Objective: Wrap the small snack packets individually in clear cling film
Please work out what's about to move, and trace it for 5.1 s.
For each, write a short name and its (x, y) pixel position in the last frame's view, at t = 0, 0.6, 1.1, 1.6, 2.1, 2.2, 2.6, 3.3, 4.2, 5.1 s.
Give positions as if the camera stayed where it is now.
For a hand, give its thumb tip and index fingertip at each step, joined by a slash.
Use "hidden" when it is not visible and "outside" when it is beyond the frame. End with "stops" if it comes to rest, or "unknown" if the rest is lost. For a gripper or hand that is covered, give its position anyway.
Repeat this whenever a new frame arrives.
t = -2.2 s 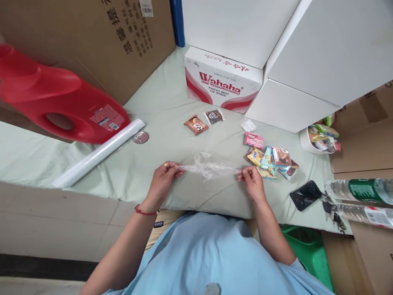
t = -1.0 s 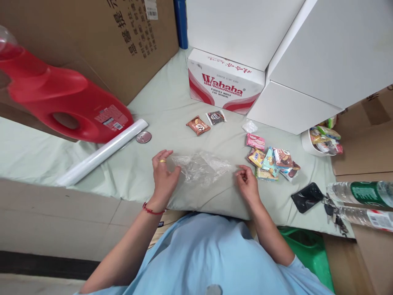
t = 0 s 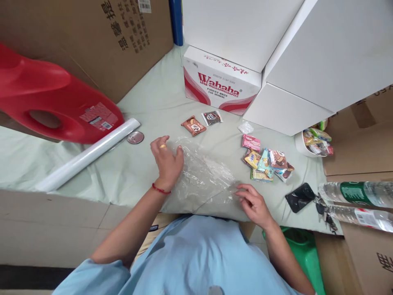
clear cling film sheet: (203, 176) (206, 173) (209, 181) (210, 176) (203, 174) (205, 175) (200, 175) (201, 179) (201, 179) (204, 168)
orange-brown snack packet: (193, 126) (193, 126) (193, 126) (193, 126) (193, 126) (193, 126) (193, 126) (213, 155) (218, 173) (208, 172)
left hand: (179, 148)/(172, 139) (191, 188)/(193, 173) (184, 196)/(189, 179) (182, 197)/(188, 180) (185, 174)/(188, 162) (187, 172)/(190, 160) (188, 171)/(191, 157) (188, 171)/(191, 158) (189, 170)/(191, 156) (171, 185)/(181, 173)
right hand: (242, 196)/(234, 194) (234, 155)/(230, 154) (242, 150)/(239, 150) (235, 142)/(229, 141) (215, 184)/(213, 168) (218, 185)/(218, 170) (221, 160)/(218, 153) (213, 149)/(212, 151) (222, 178)/(213, 166) (228, 190)/(223, 187)

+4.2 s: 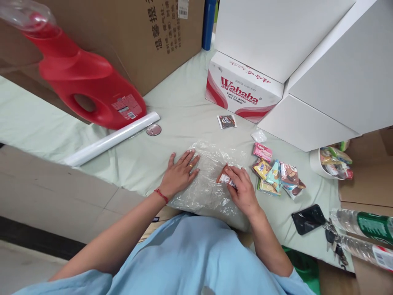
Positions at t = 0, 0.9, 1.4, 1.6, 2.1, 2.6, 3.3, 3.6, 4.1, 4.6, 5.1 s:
clear cling film sheet: (209, 180) (214, 170) (214, 166) (214, 166) (211, 163) (214, 164) (214, 169) (206, 165) (212, 169) (224, 176) (218, 177)
orange-brown snack packet: (226, 177) (216, 175) (216, 175) (216, 175) (210, 172) (210, 169) (215, 173) (212, 170) (212, 172) (220, 175) (215, 174)
left hand: (197, 169)/(201, 156) (179, 181)/(189, 171) (186, 172)/(185, 175) (184, 166)/(182, 172) (179, 168)/(177, 170) (206, 185)/(216, 176) (209, 183)/(217, 173) (205, 181)/(212, 178) (209, 170)/(190, 151) (215, 183)/(223, 178) (210, 191)/(222, 179)
right hand: (229, 183)/(222, 169) (234, 197)/(229, 193) (238, 174)/(235, 178) (237, 177)/(236, 179) (214, 178)/(206, 172) (211, 175)/(205, 164) (222, 156)/(221, 155) (213, 183)/(204, 174) (216, 187)/(203, 177) (213, 196)/(205, 191) (231, 183)/(232, 186)

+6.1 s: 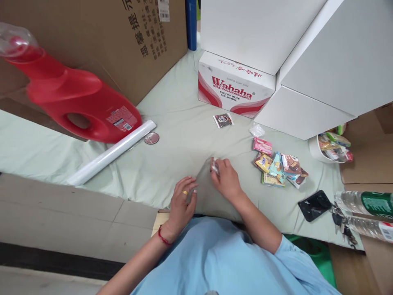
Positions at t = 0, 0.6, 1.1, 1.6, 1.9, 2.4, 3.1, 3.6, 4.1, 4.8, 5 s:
clear cling film sheet: (215, 166) (228, 193) (303, 137) (279, 145) stops
orange-brown snack packet: (215, 166) (229, 192) (306, 137) (278, 145) stops
clear cling film sheet: (257, 130) (257, 130) (257, 130) (257, 130) (257, 129) (231, 164) (222, 181) (221, 177) (218, 173) stops
left hand: (193, 190)/(198, 186) (230, 194)/(228, 189) (211, 189)/(212, 183) (211, 190)/(215, 186) (211, 191)/(216, 189) (213, 178)/(214, 180) (225, 185)/(221, 186) (220, 184)/(216, 186) (200, 170)/(198, 174) (212, 179)/(207, 186) (214, 185)/(207, 191)
right hand: (214, 171)/(213, 163) (234, 191)/(225, 187) (303, 136)/(301, 137) (287, 137)/(285, 137) (262, 130)/(263, 128) (236, 165)/(232, 163) (228, 181)/(225, 180) (225, 179)/(225, 179) (233, 181)/(233, 180) (239, 177)/(238, 178) (232, 175)/(232, 174)

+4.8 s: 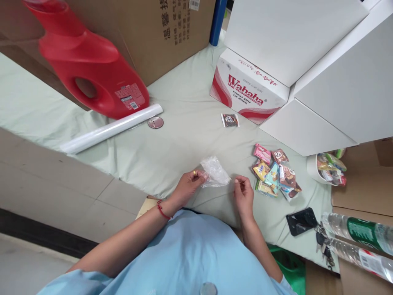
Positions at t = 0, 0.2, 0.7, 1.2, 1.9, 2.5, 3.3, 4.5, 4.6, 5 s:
clear cling film sheet: (214, 172) (216, 172) (209, 175) (213, 160) (203, 162) (202, 165) (206, 179) (215, 168) (215, 167) (212, 165)
left hand: (209, 176)/(203, 182) (210, 182)/(202, 187) (197, 176)/(188, 182) (188, 145)/(182, 144) (222, 179)/(215, 182) (216, 179)/(211, 181) (179, 183)/(179, 176) (201, 156)/(205, 149) (201, 157)/(204, 146) (200, 157)/(204, 143)
right hand: (236, 180)/(235, 180) (230, 176)/(229, 175) (232, 176)/(234, 177) (244, 179)/(244, 178) (232, 188)/(223, 181) (234, 187)/(231, 181) (241, 185)/(241, 180) (244, 159)/(240, 166) (246, 161)/(243, 164) (220, 166)/(223, 154)

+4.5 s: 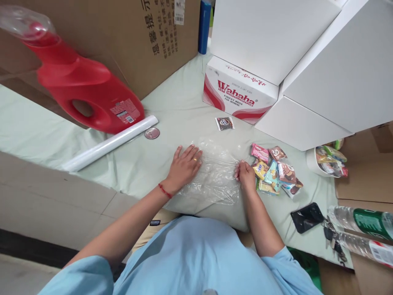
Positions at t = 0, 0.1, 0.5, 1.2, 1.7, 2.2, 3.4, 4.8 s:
dark brown snack packet with white edges: (225, 124) (225, 124) (225, 124) (222, 121) (213, 164) (209, 164) (212, 167) (218, 165)
clear cling film sheet: (212, 172) (212, 170) (208, 169) (205, 172) (205, 172) (205, 172) (212, 162) (212, 157)
right hand: (242, 160)/(238, 167) (243, 162)/(241, 164) (218, 169)/(220, 157) (228, 124)/(224, 121) (215, 156)/(214, 156) (207, 171)/(204, 156) (234, 174)/(232, 174) (220, 148)/(221, 146)

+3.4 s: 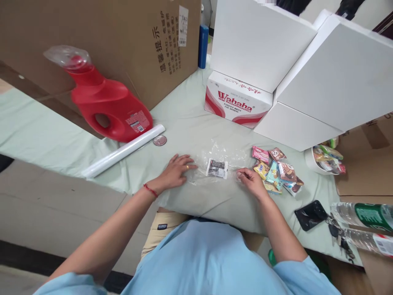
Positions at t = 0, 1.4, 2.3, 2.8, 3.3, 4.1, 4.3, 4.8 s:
dark brown snack packet with white edges: (217, 169) (222, 167) (214, 165) (219, 165) (218, 167) (208, 162) (224, 163) (268, 154)
clear cling film sheet: (217, 164) (216, 160) (214, 165) (223, 166) (222, 168) (208, 162) (224, 162) (269, 153)
left hand: (183, 177)/(197, 169) (217, 172)/(223, 165) (201, 156)/(194, 153) (226, 175)/(227, 171) (216, 180)/(223, 172) (198, 188)/(202, 187) stops
right hand: (237, 174)/(235, 174) (223, 152)/(224, 150) (219, 176)/(210, 169) (223, 182)/(216, 179) (235, 170)/(235, 171) (207, 169)/(208, 164) (224, 168)/(219, 163) (269, 151)/(266, 150)

